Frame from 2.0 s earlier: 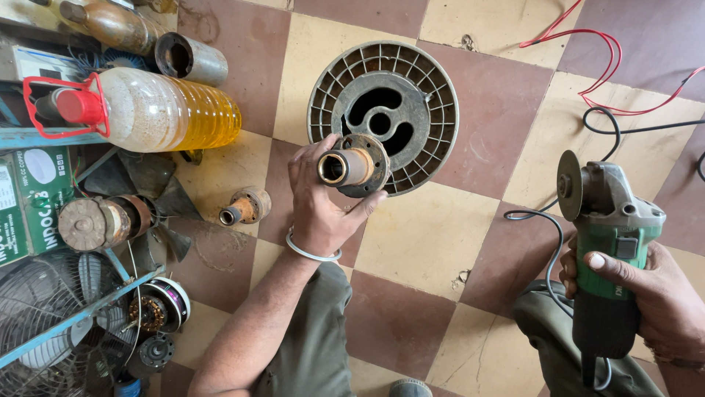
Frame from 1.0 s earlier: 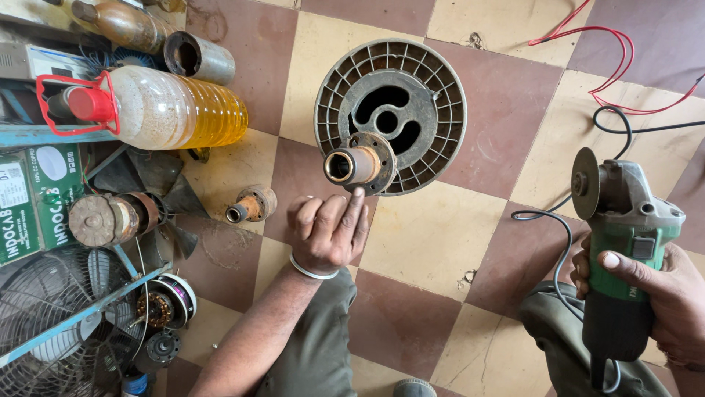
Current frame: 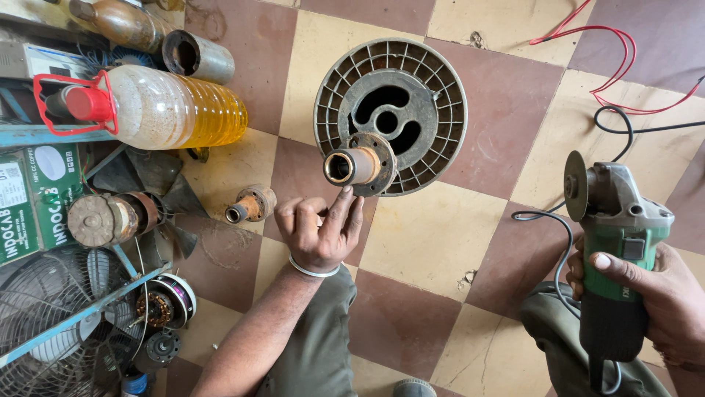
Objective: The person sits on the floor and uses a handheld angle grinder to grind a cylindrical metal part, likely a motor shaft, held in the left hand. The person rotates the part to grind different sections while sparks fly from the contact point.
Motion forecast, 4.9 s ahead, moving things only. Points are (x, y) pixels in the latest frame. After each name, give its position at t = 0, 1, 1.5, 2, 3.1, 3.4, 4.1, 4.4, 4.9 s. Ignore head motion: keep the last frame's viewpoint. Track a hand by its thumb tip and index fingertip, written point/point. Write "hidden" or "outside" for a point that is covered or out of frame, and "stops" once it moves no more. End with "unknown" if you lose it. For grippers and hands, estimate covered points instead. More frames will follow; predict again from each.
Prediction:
green angle grinder: (615, 259) (614, 260) (618, 260) (617, 258) (638, 259) (652, 255) (672, 250) (658, 235) (640, 239)
rusty flanged metal shaft: (358, 165) (352, 169) (374, 171) (388, 163) (418, 142) (420, 134) stops
left hand: (357, 197)/(348, 183) (380, 176)/(344, 153) (398, 182)/(403, 179) (402, 178)/(386, 130) (409, 181)/(430, 103) (418, 174)/(419, 94) (437, 175)/(412, 97) (435, 191)/(403, 89) (427, 179)/(410, 95)
right hand: (595, 258)/(580, 249) (592, 261)/(580, 255) (597, 260)/(582, 253) (593, 258)/(581, 252) (621, 260)/(596, 249) (699, 258)/(610, 235) outside/(633, 240) (633, 239)/(627, 215) (657, 236)/(613, 206)

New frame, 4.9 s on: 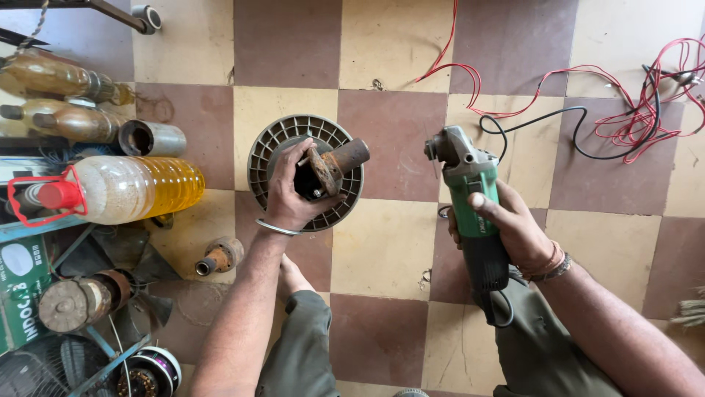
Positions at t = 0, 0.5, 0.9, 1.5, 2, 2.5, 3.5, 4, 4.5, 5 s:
green angle grinder: (474, 203) (510, 197) (534, 194) (525, 197) (534, 198) (549, 175) (518, 198) (406, 193) (393, 191) (394, 199)
left hand: (343, 196)/(309, 141) (354, 204)/(302, 141) (354, 205)/(303, 144) (352, 200)/(306, 142) (424, 267)/(405, 236) (552, 252)/(525, 223) (466, 271)/(424, 258) (347, 207)/(309, 144) (343, 202)/(312, 146) (345, 203)/(315, 147)
right hand: (475, 198)/(459, 186) (526, 187)/(493, 194) (562, 171)/(515, 190) (534, 185)/(503, 196) (569, 195)/(508, 195) (590, 173)/(530, 167) (498, 233)/(499, 204) (425, 234)/(440, 198) (406, 223)/(424, 194) (409, 229)/(423, 200)

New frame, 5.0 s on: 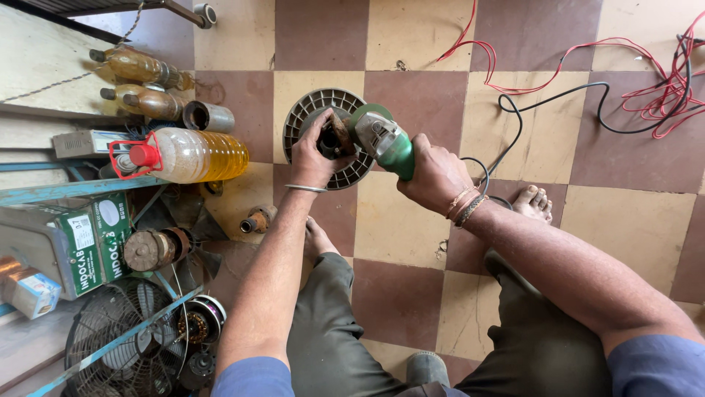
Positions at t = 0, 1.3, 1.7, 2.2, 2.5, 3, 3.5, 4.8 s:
green angle grinder: (392, 149) (384, 131) (384, 127) (374, 116) (377, 116) (395, 135) (394, 139) (390, 155)
left hand: (356, 157)/(331, 109) (357, 158)/(327, 110) (357, 160)/(325, 112) (358, 159)/(326, 112) (358, 158)/(325, 110) (354, 157)/(326, 111) (352, 154)/(325, 110) (351, 156)/(334, 136)
right hand: (404, 174)/(417, 151) (399, 165)/(415, 137) (394, 162)/(414, 135) (391, 151)/(403, 124) (395, 152)/(407, 127) (406, 169)/(424, 143) (407, 172)/(422, 142) (407, 182)/(420, 156)

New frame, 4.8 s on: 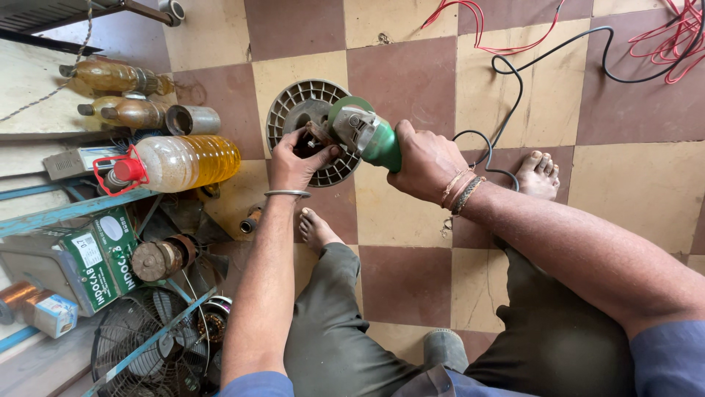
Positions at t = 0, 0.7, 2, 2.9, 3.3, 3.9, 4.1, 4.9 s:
green angle grinder: (376, 143) (366, 133) (370, 130) (377, 135) (380, 143) (373, 136) (371, 136) (362, 120)
rusty flanged metal shaft: (324, 136) (319, 134) (323, 132) (328, 133) (324, 131) (316, 124) stops
left hand: (336, 149)/(317, 129) (329, 148)/(311, 123) (329, 145)/(308, 121) (317, 134)/(312, 120) (302, 123)/(310, 125) (292, 113)/(299, 122) (293, 111)/(302, 118) (292, 114)/(304, 117)
right hand: (396, 171)/(407, 141) (389, 163)/(399, 134) (391, 159)/(403, 133) (395, 163)/(406, 135) (397, 170)/(407, 142) (390, 166)/(402, 138) (390, 164)/(401, 136) (383, 150)/(393, 121)

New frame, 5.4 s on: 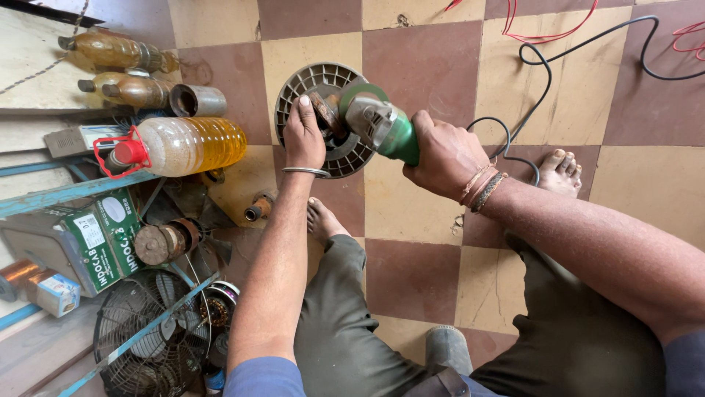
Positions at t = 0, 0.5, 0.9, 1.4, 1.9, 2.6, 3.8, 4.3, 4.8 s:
green angle grinder: (393, 133) (390, 127) (388, 129) (387, 117) (383, 115) (380, 108) (449, 134) (388, 115) (373, 102)
rusty flanged metal shaft: (332, 111) (329, 109) (327, 106) (329, 108) (330, 115) (331, 112) (334, 100) (321, 97) (319, 99)
left hand: (304, 98)/(314, 102) (301, 92)/(313, 99) (299, 86)/(315, 94) (302, 92)/(314, 97) (304, 99)/(315, 98) (306, 100)/(318, 98) (318, 108)/(302, 86) (295, 91)/(302, 88) (294, 92)/(303, 88)
right hand: (410, 162)/(422, 131) (407, 155)/(418, 124) (407, 155)/(417, 125) (407, 140)/(414, 109) (407, 142)/(416, 112) (401, 140)/(415, 108) (459, 170)/(476, 139) (409, 145)/(419, 111) (392, 135)/(403, 100)

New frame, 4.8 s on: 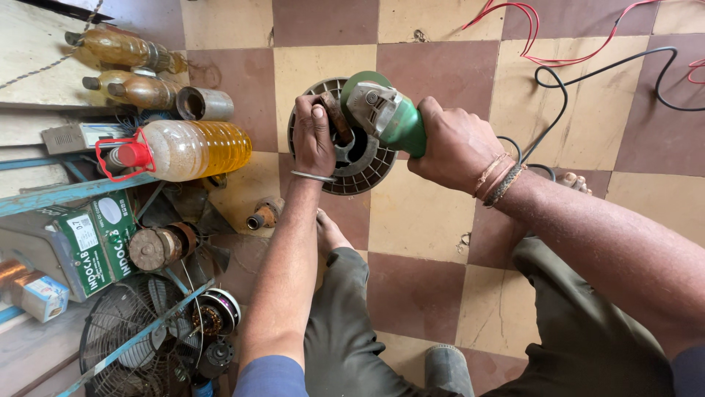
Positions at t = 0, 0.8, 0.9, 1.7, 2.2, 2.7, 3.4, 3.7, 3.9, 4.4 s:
green angle grinder: (398, 121) (401, 120) (396, 114) (392, 116) (397, 123) (394, 123) (397, 133) (395, 111) (401, 126) (412, 137)
left hand: (315, 107)/(323, 102) (318, 112)/(323, 102) (320, 112)/(325, 102) (319, 111)/(324, 102) (313, 100)/(320, 102) (307, 89)/(312, 102) stops
right hand: (416, 156)/(430, 122) (423, 158)/(437, 123) (419, 149)/(434, 117) (417, 151)/(432, 119) (418, 155)/(433, 124) (412, 152)/(427, 120) (418, 165)/(429, 132) (408, 148)/(425, 116) (415, 165)/(431, 128) (427, 169)/(442, 140)

